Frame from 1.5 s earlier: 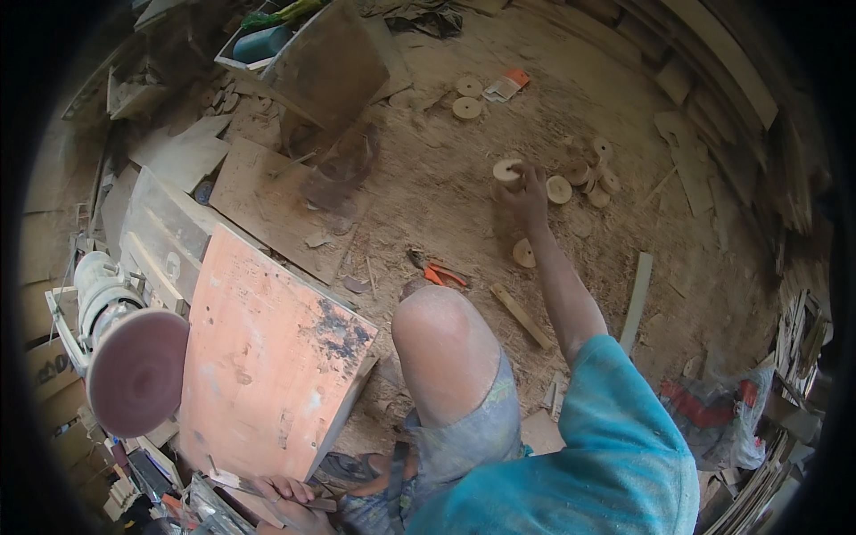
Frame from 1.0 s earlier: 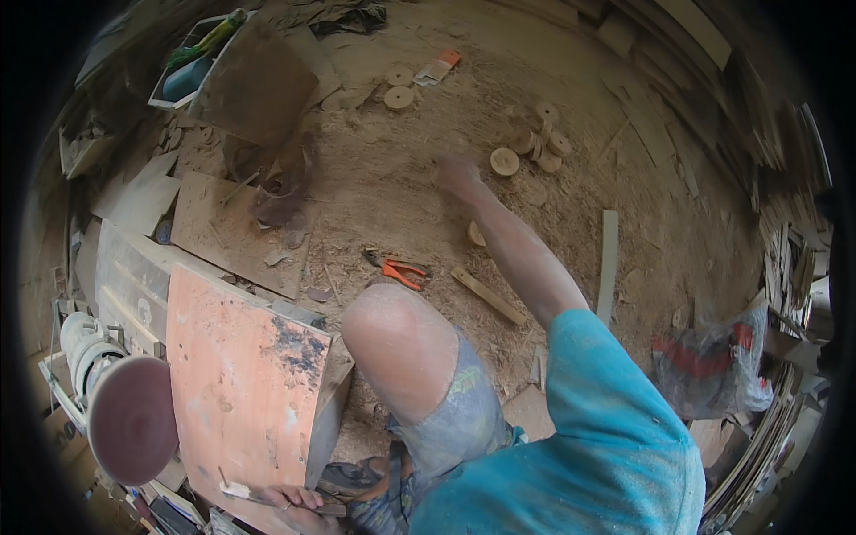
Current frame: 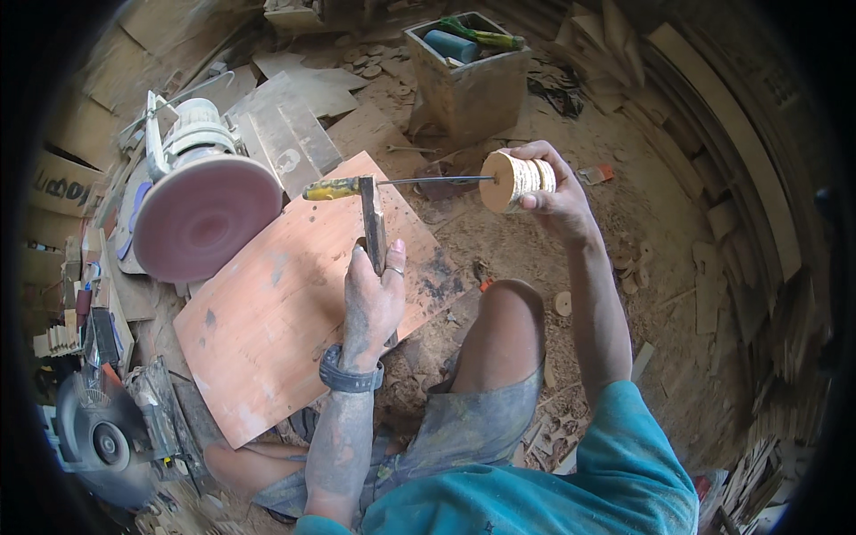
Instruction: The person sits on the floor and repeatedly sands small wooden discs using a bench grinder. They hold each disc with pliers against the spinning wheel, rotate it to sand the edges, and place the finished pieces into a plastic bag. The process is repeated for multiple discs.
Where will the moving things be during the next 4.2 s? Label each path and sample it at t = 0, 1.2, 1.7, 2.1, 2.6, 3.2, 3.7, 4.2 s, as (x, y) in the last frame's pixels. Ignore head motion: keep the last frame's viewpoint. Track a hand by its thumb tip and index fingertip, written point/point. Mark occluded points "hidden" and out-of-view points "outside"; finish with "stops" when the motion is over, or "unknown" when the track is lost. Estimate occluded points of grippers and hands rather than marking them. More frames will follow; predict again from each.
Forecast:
yellow-handled screwdriver with wooden holder: (369, 207) (396, 197) (377, 185) (366, 220) (358, 221) (367, 211) (387, 207) (470, 179)
stack of wooden discs: (516, 182) (462, 158) (398, 148) (378, 180) (367, 181) (381, 171) (412, 170) (501, 164)
stack of wooden discs: (563, 177) (563, 177) (563, 177) (568, 173) (560, 173) (604, 267) (582, 250) (580, 183)
left hand: (398, 243)/(383, 268) (428, 228)/(416, 251) (405, 204)/(396, 217) (384, 226)/(379, 246) (371, 228)/(368, 253) (378, 219)/(371, 245) (408, 222)/(398, 234) (484, 210)/(464, 208)
right hand: (523, 199)/(514, 153) (461, 168)/(473, 124) (487, 160)/(494, 134) (555, 171)/(571, 168) (549, 158)/(566, 155) (597, 269)/(611, 268) (567, 256)/(582, 244) (553, 188)/(596, 168)

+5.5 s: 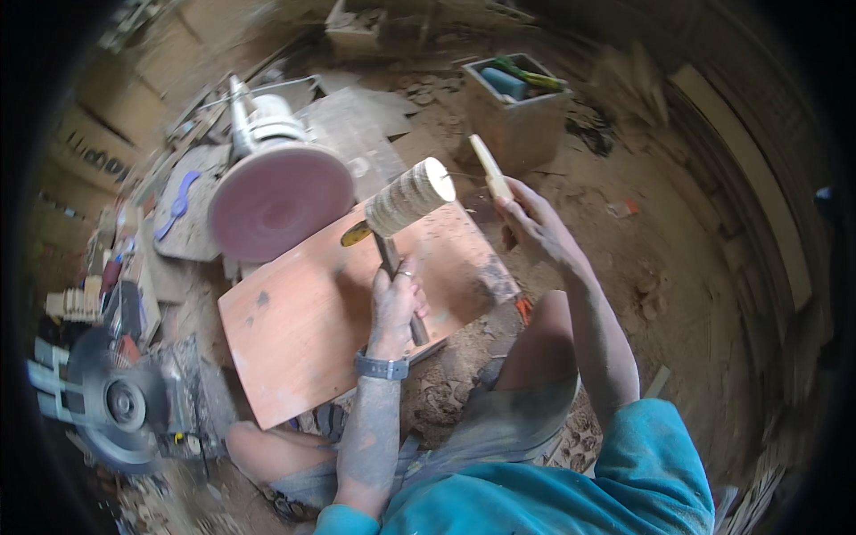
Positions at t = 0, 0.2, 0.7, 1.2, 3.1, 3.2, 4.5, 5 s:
yellow-handled screwdriver with wooden holder: (383, 246) (345, 264) (325, 279) (320, 260) (327, 252) stops
flat wooden stick: (495, 179) (416, 204) (388, 230) (359, 192) stops
stack of wooden discs: (391, 209) (348, 225) (324, 239) (317, 224) (323, 216) stops
stack of wooden discs: (425, 187) (373, 200) (343, 217) (331, 198) (340, 191) stops
left hand: (410, 254)/(406, 270) (374, 268)/(372, 285) (350, 280)/(353, 296) (339, 255)/(345, 274) (347, 247)/(351, 262) stops
right hand: (504, 203)/(497, 188) (423, 225)/(418, 209) (394, 241)/(389, 233) (367, 206)/(375, 202) (379, 202)/(380, 201) stops

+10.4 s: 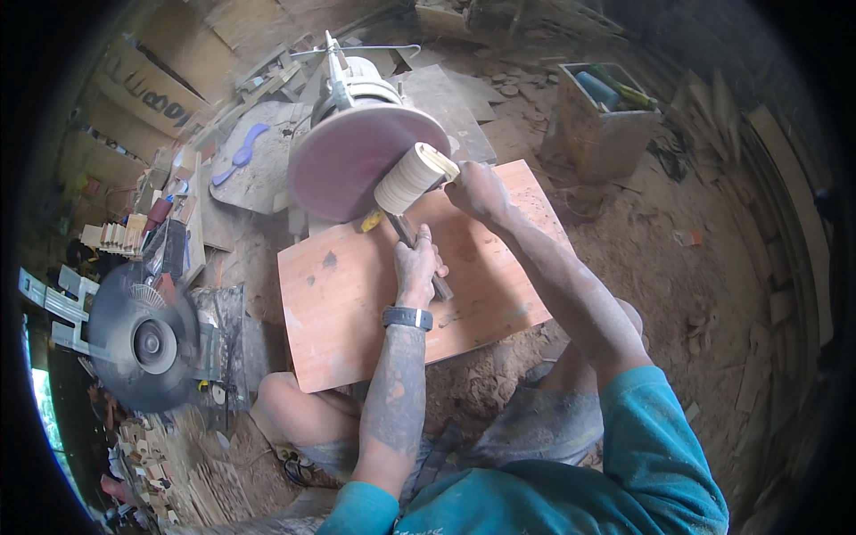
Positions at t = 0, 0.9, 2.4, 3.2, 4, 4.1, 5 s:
yellow-handled screwdriver with wooden holder: (400, 226) (396, 227) (403, 220) (300, 278) (165, 496) outside hidden
flat wooden stick: (444, 165) (437, 163) (451, 163) (360, 289) (330, 322) (331, 320) (711, 283)
stack of wooden discs: (399, 191) (393, 192) (403, 186) (317, 244) (129, 468) hidden hidden
stack of wooden discs: (423, 167) (417, 167) (428, 164) (358, 227) (109, 427) hidden hidden
left hand: (423, 223)/(424, 240) (420, 223)/(422, 241) (427, 220)/(426, 236) (327, 290)/(324, 299) (165, 488)/(184, 488) outside (196, 533)/(165, 515)
right hand: (452, 184)/(458, 183) (444, 180)/(450, 181) (459, 185)/(466, 186) (376, 264)/(392, 276) (389, 286)/(406, 290) (389, 283)/(403, 288) (689, 292)/(697, 291)

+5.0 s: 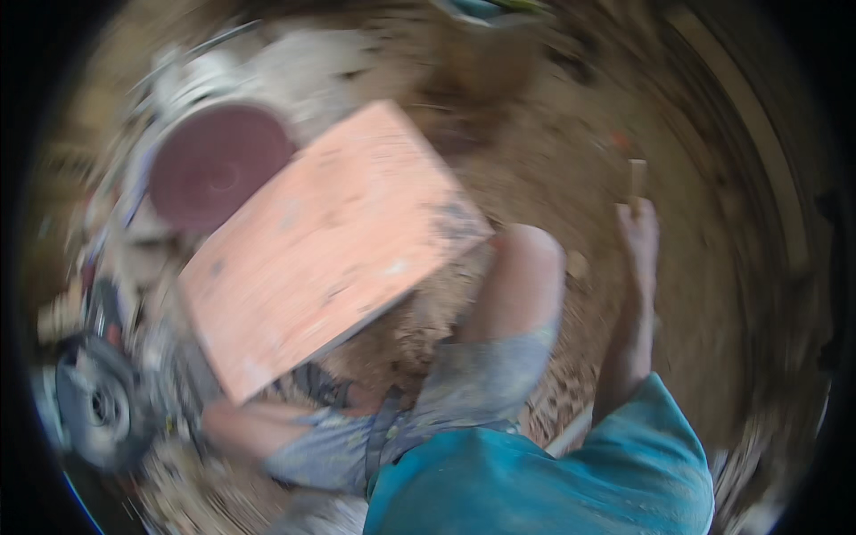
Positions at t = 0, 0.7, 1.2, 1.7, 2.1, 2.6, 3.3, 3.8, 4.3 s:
yellow-handled screwdriver with wooden holder: hidden (219, 316) (283, 276) (297, 275) (275, 292) (278, 288) (521, 116) (537, 136) (526, 135)
flat wooden stick: (637, 190) (607, 302) (618, 299) stops
stack of wooden discs: (648, 243) (648, 243) (654, 240) (671, 259) (658, 252) (649, 252) (631, 205) (647, 188) (646, 187)
left hand: outside (259, 376)/(236, 348) (319, 323)/(316, 349) (324, 321)/(320, 341) (305, 337)/(306, 343) (311, 331)/(312, 338) (531, 153)/(514, 161) (545, 170)/(525, 180) (532, 169)/(518, 175)
right hand: (623, 204)/(633, 201) (560, 263)/(567, 256) (631, 236)/(644, 231) (682, 253)/(674, 260) (670, 247)/(669, 258) (655, 248)/(657, 253) (648, 213)/(628, 190) (656, 194)/(640, 160) (658, 193)/(645, 157)

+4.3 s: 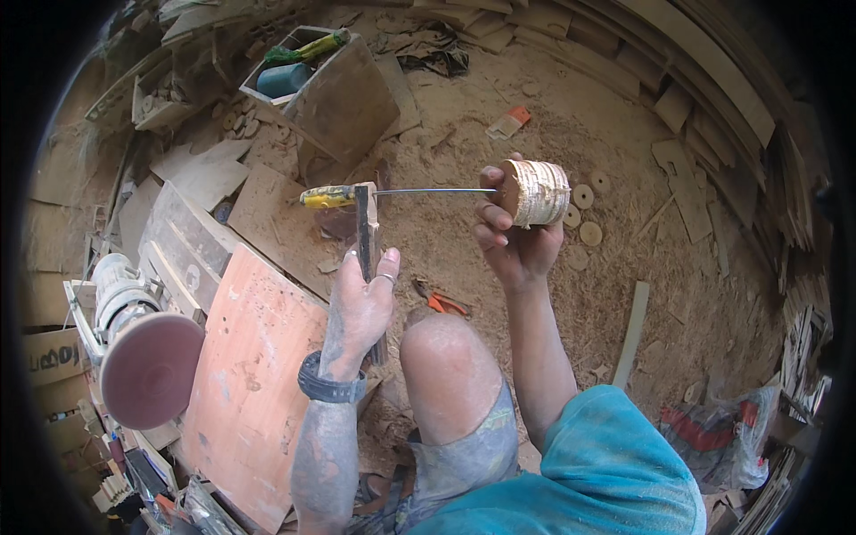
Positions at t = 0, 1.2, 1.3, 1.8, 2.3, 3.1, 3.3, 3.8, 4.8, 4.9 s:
yellow-handled screwdriver with wooden holder: (365, 217) (326, 222) (316, 232) (310, 250) (307, 258) (306, 263) (313, 265) (350, 242) (270, 295) (268, 295)
stack of wooden discs: (532, 194) (374, 182) (356, 178) (317, 194) (308, 206) (309, 211) (319, 211) (374, 198) (269, 255) (267, 254)
stack of wooden discs: (582, 197) (582, 197) (582, 197) (622, 217) (582, 227) (569, 194) (548, 201) (463, 174) (280, 225) (278, 225)
left hand: (389, 251)/(380, 266) (353, 241)/(347, 252) (344, 242)/(338, 254) (322, 255)/(322, 280) (318, 261)/(315, 289) (318, 267)/(318, 291) (328, 268)/(328, 287) (377, 254)/(370, 265) (276, 299)/(282, 320) (276, 301)/(282, 321)
right hand: (555, 186)/(515, 153) (437, 218)/(438, 230) (513, 193)/(519, 207) (628, 212)/(622, 212) (581, 226)/(599, 210) (564, 196)/(583, 182) (536, 205)/(555, 186) (458, 200)/(490, 154) (590, 182)/(600, 179) (588, 189)/(595, 185)

